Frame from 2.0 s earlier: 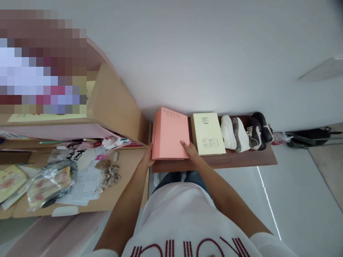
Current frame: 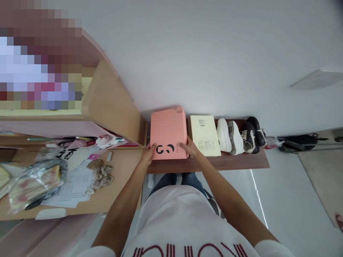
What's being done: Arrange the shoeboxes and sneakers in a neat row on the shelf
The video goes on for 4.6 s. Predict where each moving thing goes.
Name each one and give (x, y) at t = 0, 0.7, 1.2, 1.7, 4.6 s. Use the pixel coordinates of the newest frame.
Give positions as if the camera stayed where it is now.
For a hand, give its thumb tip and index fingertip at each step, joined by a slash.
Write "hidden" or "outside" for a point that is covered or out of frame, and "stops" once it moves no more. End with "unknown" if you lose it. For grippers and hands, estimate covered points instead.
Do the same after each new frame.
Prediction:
left hand: (156, 143)/(156, 142) (155, 143)/(153, 139) (160, 139)/(153, 134) (199, 147)/(192, 140) unknown
right hand: (178, 144)/(181, 137) (176, 143)/(178, 138) (195, 141)/(196, 136) (217, 143)/(218, 138) (221, 138)/(217, 133)

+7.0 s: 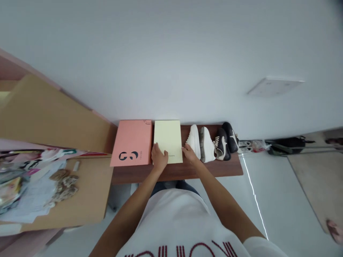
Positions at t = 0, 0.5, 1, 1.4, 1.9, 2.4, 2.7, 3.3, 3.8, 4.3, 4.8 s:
left hand: (165, 152)/(159, 144) (194, 156)/(190, 148) unknown
right hand: (183, 147)/(184, 143) (213, 151)/(211, 149) (206, 160)/(208, 155) (206, 161)/(209, 157) (203, 156)/(204, 153) (202, 155)/(202, 152) (202, 155)/(201, 152) (234, 146)/(234, 143) (231, 149)/(234, 146) (235, 151)/(237, 148) (229, 151)/(231, 148)

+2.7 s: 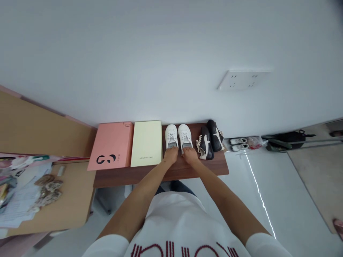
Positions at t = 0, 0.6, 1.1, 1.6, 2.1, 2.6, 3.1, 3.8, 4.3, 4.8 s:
pink shoebox: (112, 146) (112, 146) (112, 146) (112, 146) (112, 146) (112, 146) (112, 146) (112, 146) (113, 147) (98, 151)
black sneaker with white laces: (205, 143) (204, 142) (205, 141) (206, 137) (201, 138) (201, 137) (201, 138) (196, 142) stops
black sneaker with white laces: (215, 136) (215, 134) (215, 134) (220, 135) (216, 136) (215, 136) (214, 136) (209, 142) stops
left hand: (176, 155)/(177, 152) (199, 159)/(199, 155) (210, 158)/(206, 156) (213, 151)/(211, 148) (207, 148)/(207, 147) (210, 149)/(207, 145) (198, 149)/(200, 147) (95, 181)/(95, 178) (93, 163)/(97, 165) (79, 169)/(51, 164)
right hand: (183, 155)/(183, 153) (215, 144)/(216, 142) (214, 148)/(218, 145) (218, 150)/(221, 146) (213, 150)/(215, 146) (214, 150)/(214, 146) (206, 148)/(205, 145) (143, 182)/(143, 177) (120, 165)/(128, 160) (112, 170)/(116, 169)

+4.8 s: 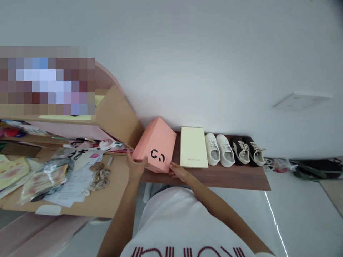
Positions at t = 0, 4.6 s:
pink shoebox: (156, 145) (169, 143)
left hand: (148, 157)/(129, 149) (203, 169)/(203, 167)
right hand: (168, 164)/(167, 164) (247, 160)/(244, 158)

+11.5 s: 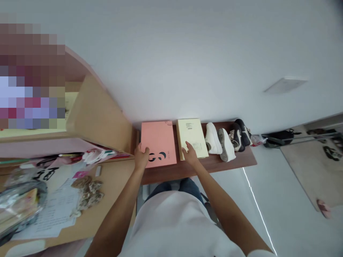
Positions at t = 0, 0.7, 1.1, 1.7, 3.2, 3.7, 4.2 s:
left hand: (148, 148)/(143, 143) (187, 145)/(178, 142) unknown

